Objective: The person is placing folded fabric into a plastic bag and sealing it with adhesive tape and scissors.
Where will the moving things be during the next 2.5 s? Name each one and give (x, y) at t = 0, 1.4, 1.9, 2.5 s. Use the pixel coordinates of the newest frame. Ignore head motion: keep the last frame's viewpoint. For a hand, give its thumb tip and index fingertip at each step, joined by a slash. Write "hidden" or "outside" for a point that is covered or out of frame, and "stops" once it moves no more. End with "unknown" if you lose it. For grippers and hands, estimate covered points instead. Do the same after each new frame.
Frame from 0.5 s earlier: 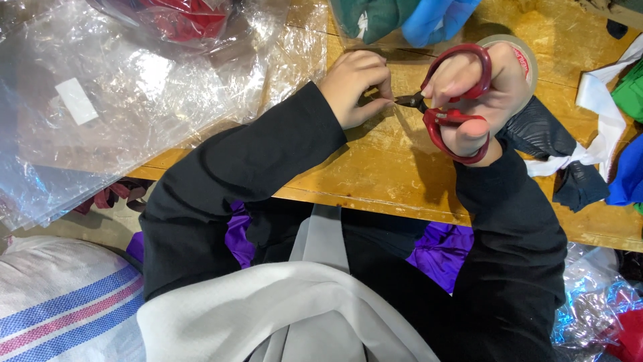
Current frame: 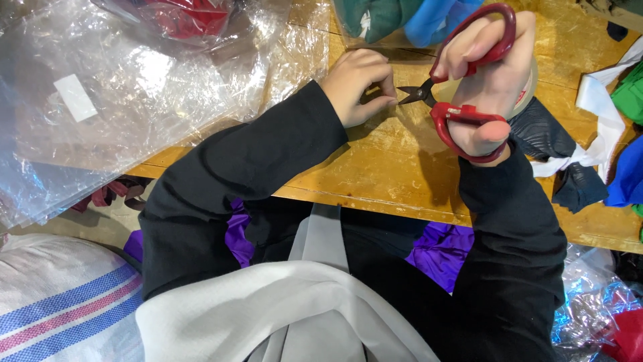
red-handled scissors: (454, 90) (547, 58) (504, 142) (502, 145)
right hand: (498, 150)/(476, 56) (621, 52)/(595, 34) (570, 104)/(639, 67) (503, 176)/(528, 148)

